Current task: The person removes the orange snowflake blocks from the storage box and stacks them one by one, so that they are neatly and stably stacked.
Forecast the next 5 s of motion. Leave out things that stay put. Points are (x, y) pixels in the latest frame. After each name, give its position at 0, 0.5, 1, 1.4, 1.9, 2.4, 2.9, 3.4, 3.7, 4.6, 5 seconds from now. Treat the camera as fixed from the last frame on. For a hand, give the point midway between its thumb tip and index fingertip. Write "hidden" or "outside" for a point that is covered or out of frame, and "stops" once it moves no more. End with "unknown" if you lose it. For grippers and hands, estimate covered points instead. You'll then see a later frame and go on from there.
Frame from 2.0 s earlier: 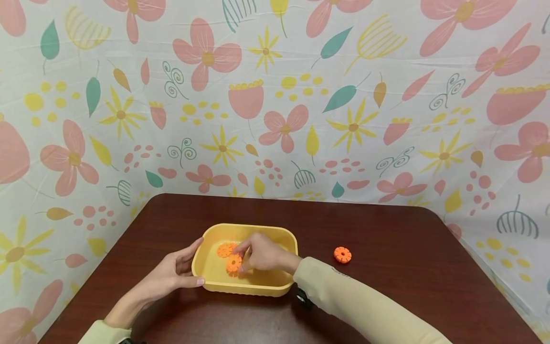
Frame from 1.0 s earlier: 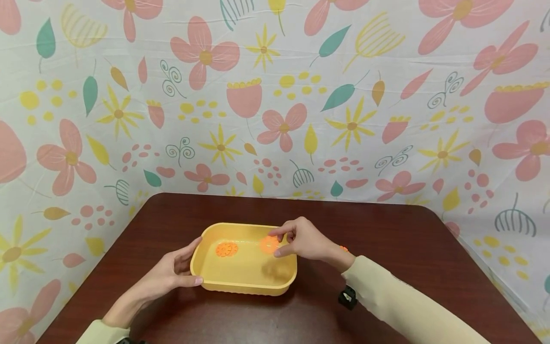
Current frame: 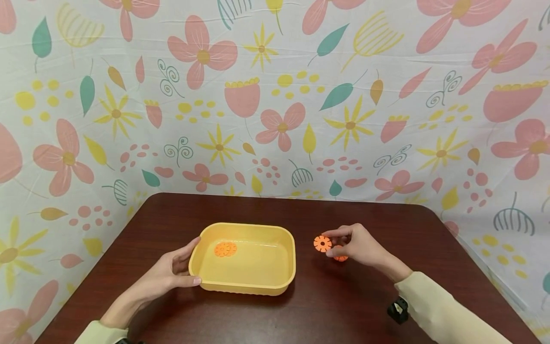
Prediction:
orange snowflake block: (322, 244) (337, 246) (342, 250) stops
right hand: (334, 244) (348, 246) (352, 250) (351, 252) (351, 252) (351, 252) (354, 248) (334, 240) (301, 240) (238, 245) (233, 249)

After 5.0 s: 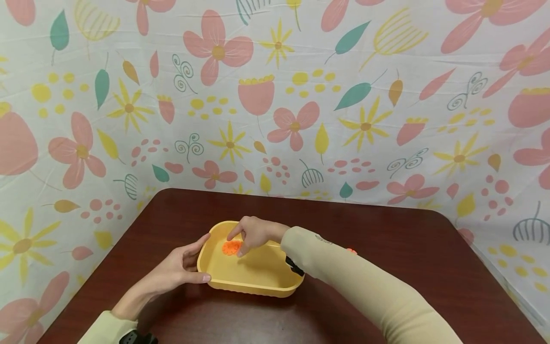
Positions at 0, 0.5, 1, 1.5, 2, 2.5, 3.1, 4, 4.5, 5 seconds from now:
orange snowflake block: (229, 248) (229, 256) (228, 260) (229, 260) (227, 258) (231, 254) (245, 252) (289, 249) (320, 250) (346, 250)
right hand: (241, 248) (240, 255) (238, 261) (238, 262) (236, 258) (241, 255) (256, 253) (299, 250) (330, 251) (356, 250)

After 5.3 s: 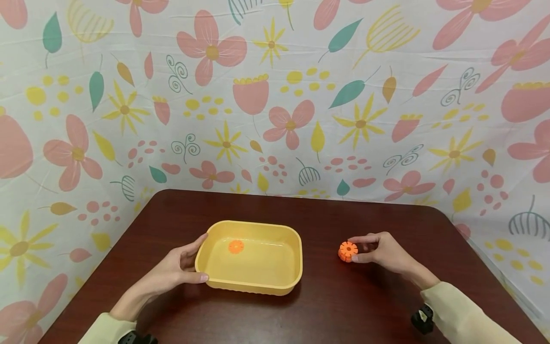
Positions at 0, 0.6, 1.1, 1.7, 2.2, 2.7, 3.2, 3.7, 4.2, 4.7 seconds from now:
right hand: (359, 249) (358, 251) (358, 252) (355, 248) (329, 246) (295, 245) (263, 247) (253, 249) (249, 249) (247, 249)

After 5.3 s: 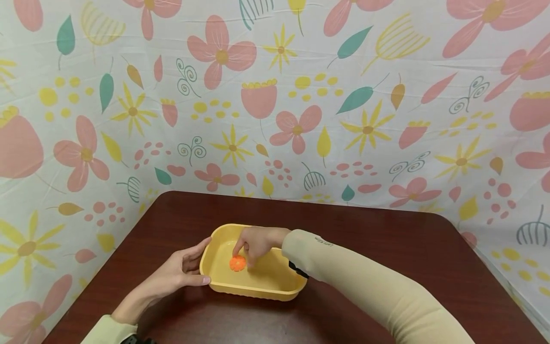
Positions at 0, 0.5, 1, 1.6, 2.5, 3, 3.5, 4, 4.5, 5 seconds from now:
orange snowflake block: (238, 264) (236, 265) (230, 265) (230, 265) (235, 258) (250, 254) (266, 253) (284, 253) (310, 253) (340, 254)
right hand: (250, 263) (246, 265) (241, 265) (240, 267) (244, 259) (259, 256) (275, 256) (292, 256) (319, 255) (349, 255)

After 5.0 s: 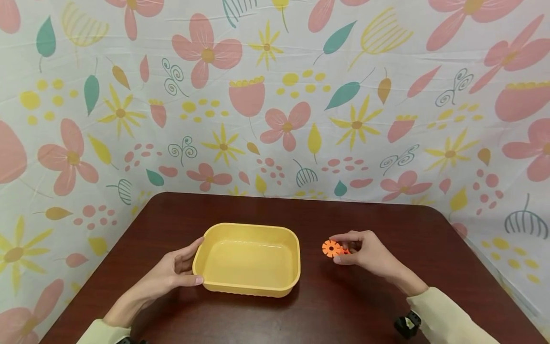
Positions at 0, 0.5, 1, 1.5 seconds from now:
orange snowflake block: (332, 248) (347, 250) stops
right hand: (341, 249) (356, 250) stops

